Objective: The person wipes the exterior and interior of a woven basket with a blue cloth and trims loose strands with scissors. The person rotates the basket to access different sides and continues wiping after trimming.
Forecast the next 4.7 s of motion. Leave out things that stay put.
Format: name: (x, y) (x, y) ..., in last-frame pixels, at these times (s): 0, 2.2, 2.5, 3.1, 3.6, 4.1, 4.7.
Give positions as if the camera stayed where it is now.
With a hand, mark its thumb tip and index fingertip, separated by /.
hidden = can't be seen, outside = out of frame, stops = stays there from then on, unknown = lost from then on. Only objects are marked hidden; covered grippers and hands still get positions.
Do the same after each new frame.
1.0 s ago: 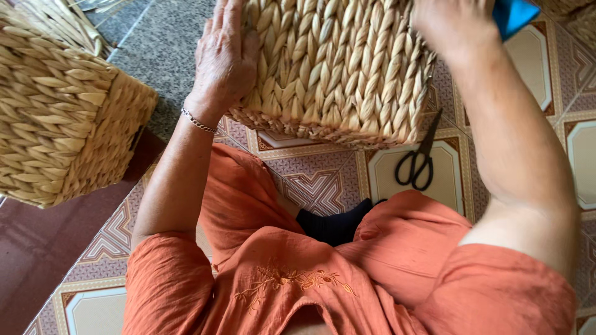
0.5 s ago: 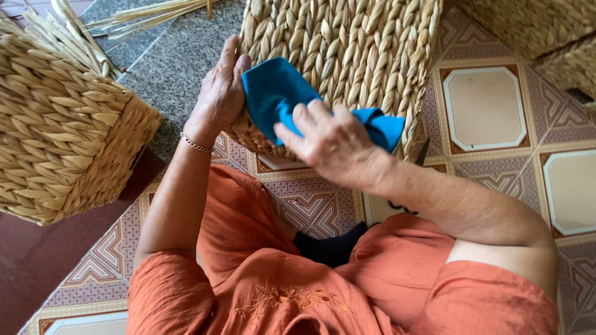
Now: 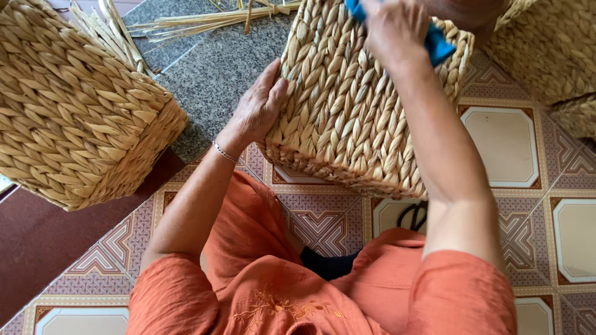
woven basket: (363, 98) (356, 95) (357, 94) (363, 124) (373, 106) (351, 115) (352, 117)
blue cloth: (410, 33) hidden (452, 153) (478, 153) (460, 161) (427, 219) (516, 143)
left hand: (283, 83)/(274, 62) (284, 79)/(284, 58) (283, 84)/(277, 58) (271, 131)/(264, 92) (288, 147)/(276, 118) (243, 130)/(262, 119) (268, 96)/(265, 72)

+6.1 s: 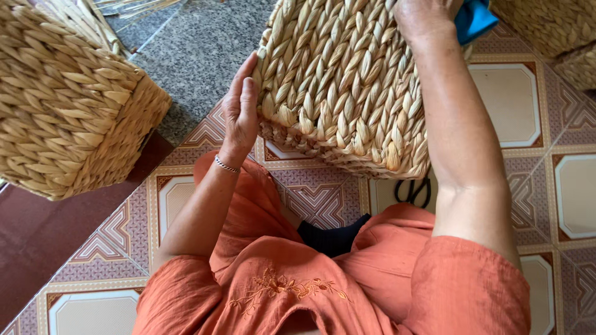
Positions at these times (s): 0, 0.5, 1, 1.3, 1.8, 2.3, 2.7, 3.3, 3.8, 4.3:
woven basket: (346, 79) (367, 65) (352, 79) (371, 66) (358, 68) (365, 69) (365, 89) (351, 102) (347, 107) (342, 111)
blue cloth: hidden (283, 76) (385, 0) (303, 107) (499, 40) (400, 82) (509, 63) (515, 72) (513, 80) (506, 87)
left hand: (249, 81)/(253, 57) (239, 90)/(251, 90) (243, 93)/(251, 68) (242, 90)/(253, 73) (303, 31)/outside (304, 45)/outside (289, 80)/(267, 28) (307, 85)/(308, 73) (319, 71)/(323, 56) (320, 59)/(320, 59)

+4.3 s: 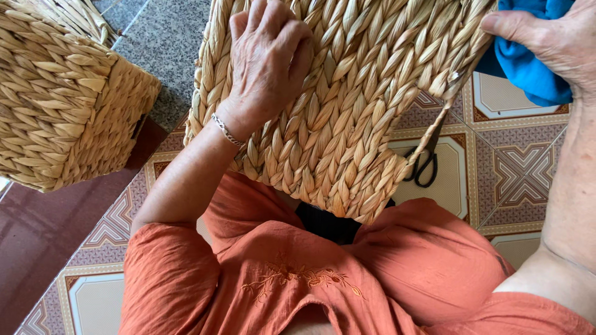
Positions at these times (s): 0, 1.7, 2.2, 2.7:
woven basket: (340, 93) (334, 93) (332, 84) (336, 78)
blue cloth: (533, 56) (397, 54) (436, 73) (472, 92)
left hand: (306, 41)/(305, 41) (275, 56)/(260, 28) (268, 58)/(252, 3) (266, 53)/(252, 1)
right hand: (494, 32)/(507, 13) (381, 57)/(379, 54) unknown

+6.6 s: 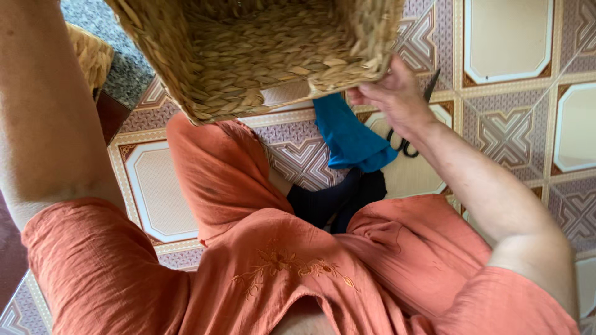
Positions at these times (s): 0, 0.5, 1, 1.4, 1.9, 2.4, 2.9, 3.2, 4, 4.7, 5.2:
woven basket: (265, 47) (340, 52) (318, 45) (307, 43) (295, 53) (305, 72) (262, 35) (274, 13) (275, 26) (255, 36) (255, 36)
black-handled scissors: (417, 116) (417, 116) (417, 116) (375, 132) (377, 123) (452, 107) (391, 151) (384, 148) (378, 138) (384, 146) (413, 174)
right hand: (358, 84)/(362, 56) (400, 146)/(400, 130) (402, 147)/(405, 119) (374, 122)/(392, 101) (375, 131)/(397, 114) (454, 104)/(439, 95) (411, 165)/(374, 138) (398, 167)/(367, 142) (388, 147)/(370, 126) (382, 160)/(375, 141) (390, 195)/(423, 156)

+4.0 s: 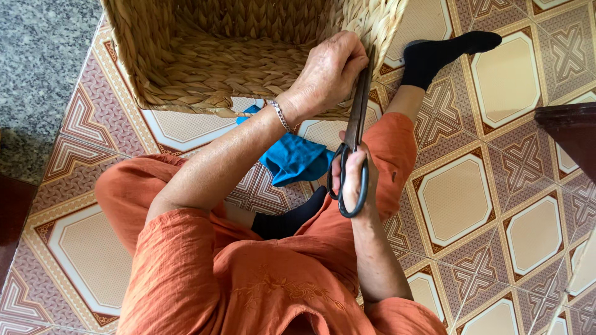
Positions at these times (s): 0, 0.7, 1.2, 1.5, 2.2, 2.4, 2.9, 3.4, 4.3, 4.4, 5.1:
woven basket: (251, 47) (241, 60) (241, 60) (241, 60) (248, 64) (243, 62) (256, 53) (253, 52) (232, 45) (223, 46) outside
black-handled scissors: (352, 147) (356, 155) (382, 179) (374, 174) (354, 160) (349, 157) (355, 148) (386, 161) (367, 180) (345, 178) (337, 118)
left hand: (363, 60)/(355, 58) (299, 63)/(297, 60) (301, 115)/(305, 109) (306, 121)/(304, 115) (303, 116)/(297, 106) (307, 103)/(301, 95) (235, 114)/(235, 90) (232, 102)/(233, 87) (284, 128)/(297, 105) (290, 122)/(305, 102) (287, 111)/(294, 98)
right hand: (363, 155)/(342, 136) (359, 168)/(349, 150) (368, 199)/(393, 162) (363, 206)/(384, 163) (353, 201)/(367, 149) (347, 198)/(362, 144) (353, 183)/(368, 136) (382, 204)/(397, 147) (373, 196)/(359, 164) (350, 194)/(341, 162) (336, 111)/(351, 104)

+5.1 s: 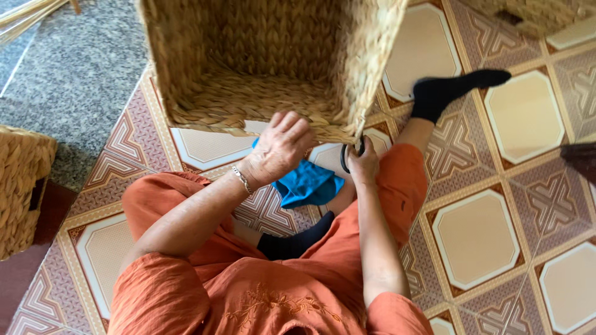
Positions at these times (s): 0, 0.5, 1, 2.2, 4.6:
woven basket: (270, 56) (267, 89) (286, 84) (281, 52) (285, 69)
blue cloth: (305, 183) (305, 183) (305, 183) (192, 126) (399, 16)
black-handled scissors: (352, 152) (360, 154) (366, 159) stops
left hand: (306, 148)/(312, 137) (311, 142)/(315, 131) (214, 107)/(191, 88) (125, 126)/(144, 79) (202, 117)/(181, 88)
right hand: (350, 146)/(364, 138) (358, 145)/(368, 133) (319, 168)/(327, 142) (212, 163)/(167, 146) (369, 25)/(365, 17)

